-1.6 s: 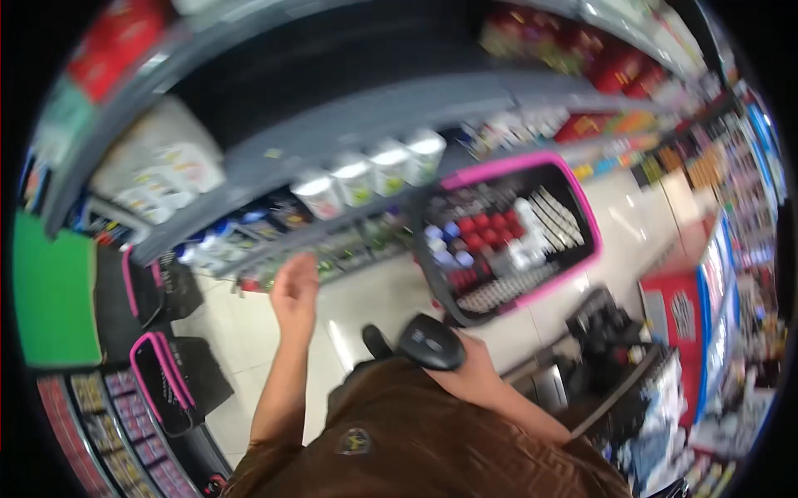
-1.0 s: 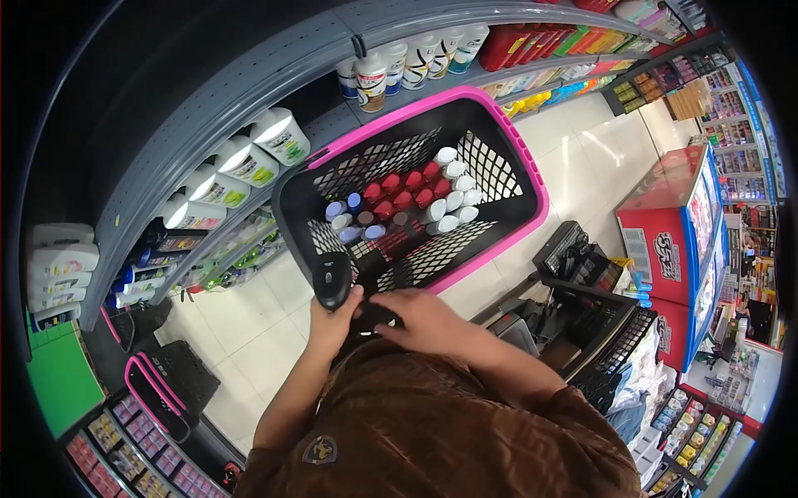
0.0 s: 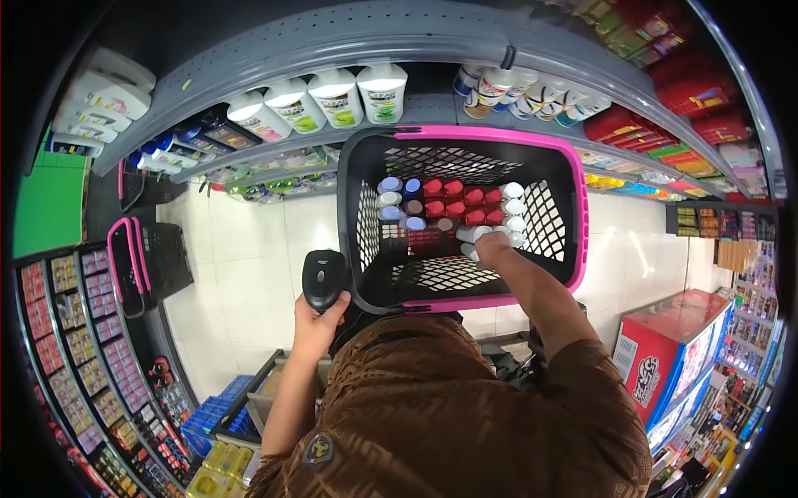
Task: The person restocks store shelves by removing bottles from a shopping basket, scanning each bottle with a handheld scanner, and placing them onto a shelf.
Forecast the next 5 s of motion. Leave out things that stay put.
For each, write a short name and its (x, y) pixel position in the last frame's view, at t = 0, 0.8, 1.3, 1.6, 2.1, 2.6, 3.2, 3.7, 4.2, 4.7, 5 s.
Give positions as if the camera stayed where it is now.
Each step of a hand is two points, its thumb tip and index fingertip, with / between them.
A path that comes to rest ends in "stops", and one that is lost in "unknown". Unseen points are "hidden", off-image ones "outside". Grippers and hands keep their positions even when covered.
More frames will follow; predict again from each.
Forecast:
black handheld barcode scanner: (324, 278) (342, 247) (335, 297) (387, 340) (407, 400) (347, 365) (203, 303) (179, 277) (181, 284) (189, 295) (192, 296)
white Clear shampoo bottle with lime label: hidden (456, 309) (447, 341) (483, 325) (525, 350) (456, 315) (238, 6) outside outside outside outside
left hand: (347, 294)/(341, 301) (362, 309)/(370, 257) (358, 357)/(370, 295) (406, 375)/(400, 327) (395, 437)/(402, 416) (342, 409)/(346, 378) (199, 342)/(212, 320) (170, 313)/(188, 295) (173, 321)/(189, 303) (184, 332)/(198, 311) (188, 334)/(205, 308)
right hand: (483, 266)/(485, 252) (545, 288)/(536, 295) (535, 291)/(523, 248) (483, 276)/(479, 246) (543, 301)/(464, 254) (485, 266)/(430, 240) outside outside (233, 2)/outside (250, 12)/outside (254, 11)/outside

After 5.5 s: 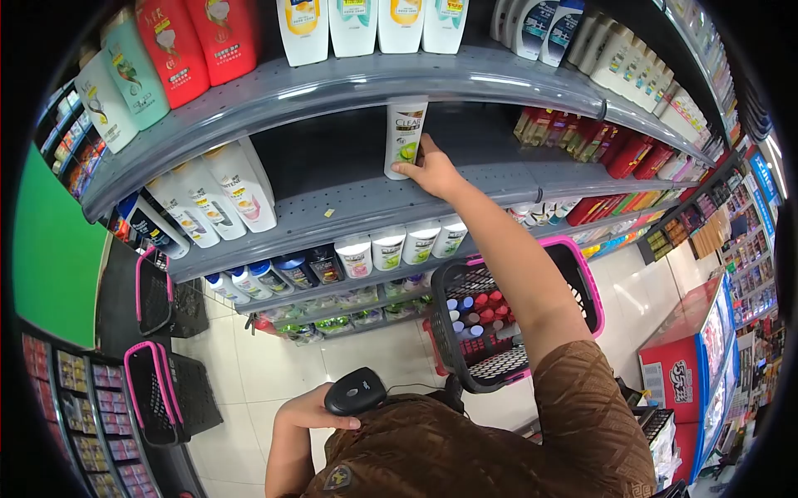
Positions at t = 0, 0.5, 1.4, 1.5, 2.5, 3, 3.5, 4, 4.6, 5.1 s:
black handheld barcode scanner: (354, 392) (432, 392) (504, 382) (505, 381) (482, 343) (481, 334) (511, 378) (542, 388) (533, 330) (536, 314)
white Clear shampoo bottle with mint label: hidden hidden (527, 334) (528, 334) (550, 324) (541, 310) (553, 321) (568, 334) (574, 332) (559, 335)
left hand: (355, 429)/(367, 404) (445, 420)/(448, 396) (525, 399)/(515, 391) (526, 398)/(515, 391) (510, 363)/(495, 342) (514, 347)/(494, 325) (521, 403)/(514, 377) (548, 409)/(544, 387) (556, 354)/(543, 329) (543, 356)/(521, 324)
right hand: (393, 168)/(409, 144) (525, 209)/(523, 203) (534, 333)/(535, 322) (537, 337)/(535, 325) (572, 319)/(567, 314) (572, 280)/(557, 287) (568, 327)/(521, 314) (586, 342)/(532, 336) (587, 342)/(551, 336) (570, 343)/(539, 331)

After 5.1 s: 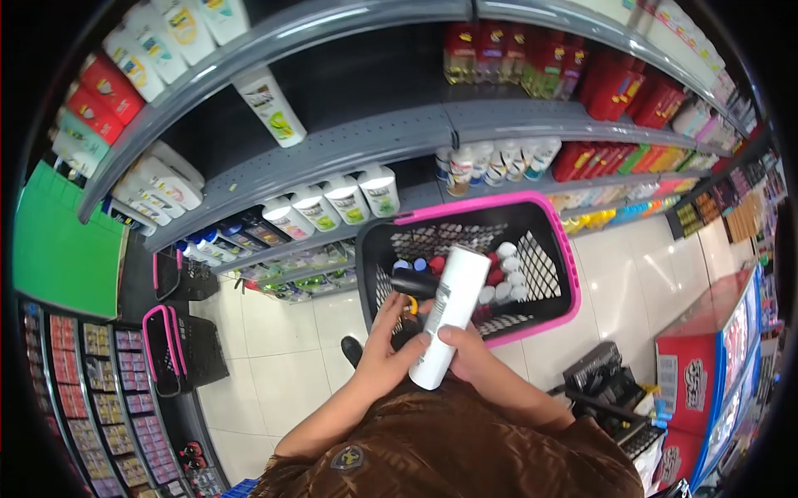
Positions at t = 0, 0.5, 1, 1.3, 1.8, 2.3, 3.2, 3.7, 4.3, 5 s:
black handheld barcode scanner: (413, 286) (411, 280) (434, 302) (432, 312) (412, 314) (404, 312) (416, 320) (403, 317) (287, 274) (280, 293)
white Clear shampoo bottle with mint label: (448, 317) (399, 320) (214, 157) (241, 128) (250, 125) (249, 124) (250, 123) (246, 122) (237, 126) (237, 126)
left hand: (422, 341)/(401, 296) (395, 335)/(387, 294) (236, 175)/(220, 155) (251, 145)/(240, 123) (259, 142)/(251, 120) (258, 143)/(251, 121) (261, 142)/(254, 123) (253, 148)/(248, 133) (284, 336)/(287, 285) (302, 319)/(300, 309)
right hand: (444, 332)/(423, 308) (389, 349)/(408, 306) (419, 340)/(438, 347) (415, 345)/(433, 355) (396, 346)/(414, 354) (392, 345)/(408, 352) (403, 354)/(419, 361) (388, 352)/(407, 361) (289, 312)/(301, 300) (279, 179)/(297, 146)

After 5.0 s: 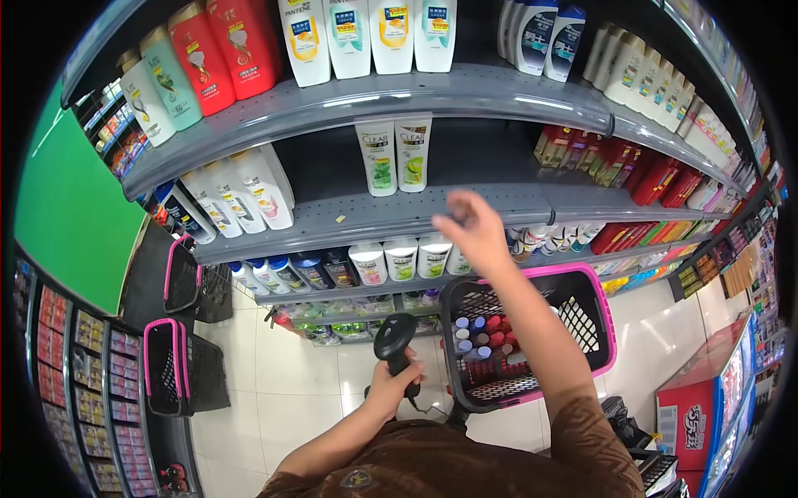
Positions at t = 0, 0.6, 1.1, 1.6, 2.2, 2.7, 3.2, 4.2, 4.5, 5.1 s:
black handheld barcode scanner: (395, 339) (364, 352) (387, 318) (504, 364) (500, 366) (505, 369) (572, 383) (607, 354) (590, 360) (552, 374)
white Clear shampoo bottle with lime label: hidden (530, 352) (530, 352) (530, 352) (530, 352) (530, 352) (530, 352) (600, 299) (529, 323) (519, 325)
left hand: (421, 366)/(415, 356) (389, 378)/(383, 366) (413, 361)/(401, 338) (377, 184)/(354, 156) (385, 192)/(372, 170) (382, 189)/(366, 167) (512, 351)/(511, 345) (599, 322)/(567, 268) (507, 309)/(539, 318) (496, 306)/(532, 323)
right hand: (435, 227)/(450, 198) (414, 188)/(420, 166) (438, 299)/(441, 289) (481, 373)/(480, 369) (479, 373)/(479, 368) (485, 376)/(484, 371) (559, 388)/(558, 386) (595, 359)/(596, 353) (577, 373)/(576, 365) (553, 389)/(554, 371)

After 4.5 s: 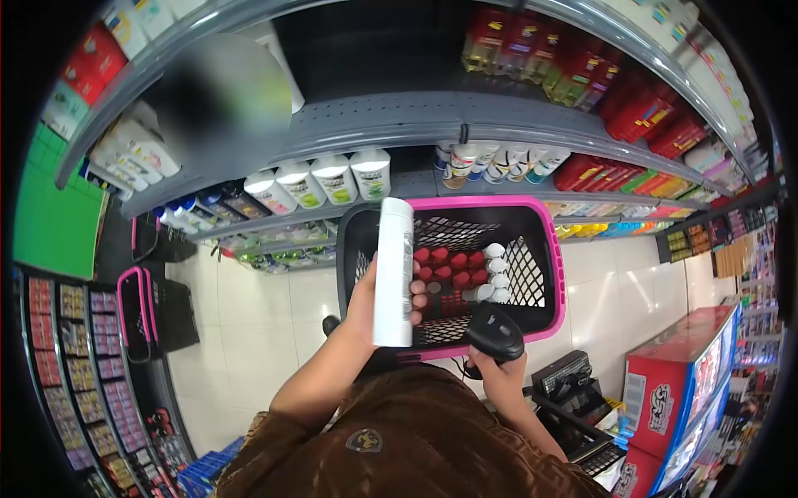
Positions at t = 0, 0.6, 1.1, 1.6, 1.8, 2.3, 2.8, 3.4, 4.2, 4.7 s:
black handheld barcode scanner: (495, 334) (410, 349) (319, 338) (300, 349) (299, 352) (308, 350) (321, 350) (318, 355) (533, 352) (531, 367)
white Clear shampoo bottle with lime label: (394, 273) (365, 278) (174, 210) (203, 102) stops
left hand: (372, 251)/(416, 267) (349, 247)/(392, 274) (196, 239)/(197, 200) (216, 104)/(205, 91) (224, 100)/(213, 86) (221, 102)/(210, 88) (222, 106)/(211, 92) (223, 108)/(212, 92) (466, 311)/(465, 302) (484, 305)/(482, 284)
right hand: (472, 348)/(474, 337) (408, 370)/(414, 346) (311, 359)/(316, 338) (287, 364)/(293, 350) (285, 365)/(290, 352) (296, 366)/(303, 351) (311, 368)/(317, 350) (305, 370)/(314, 354) (514, 360)/(514, 355) (518, 372)/(520, 367)

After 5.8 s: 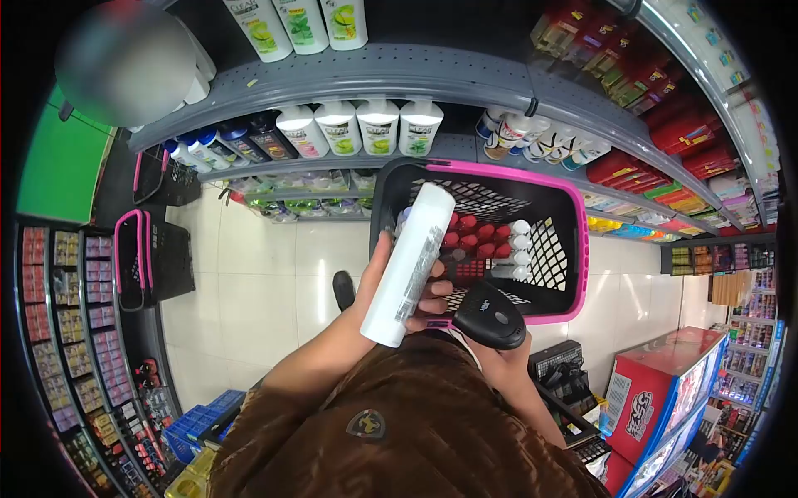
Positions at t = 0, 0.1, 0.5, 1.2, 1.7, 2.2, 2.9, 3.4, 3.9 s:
black handheld barcode scanner: (489, 316) (483, 329) (491, 363) (486, 355) (466, 345) (461, 346) (472, 358) (452, 345) (332, 322)
white Clear shampoo bottle with green label: (408, 264) (408, 264) (463, 290) (445, 290) (430, 270) (427, 276) (427, 288) (294, 195) (207, 47)
left hand: (382, 232)/(440, 266) (382, 232)/(440, 273) (441, 256)/(486, 294) (425, 261)/(466, 304) (411, 238)/(450, 284) (408, 245)/(447, 291) (402, 261)/(451, 298) (316, 240)/(301, 181) (222, 63)/(202, 49)
right hand: (468, 334)/(470, 312) (463, 351)/(468, 327) (490, 381)/(499, 362) (483, 373)/(493, 354) (468, 362)/(476, 342) (460, 364)/(473, 344) (473, 374)/(485, 357) (442, 367)/(450, 343) (323, 342)/(333, 326)

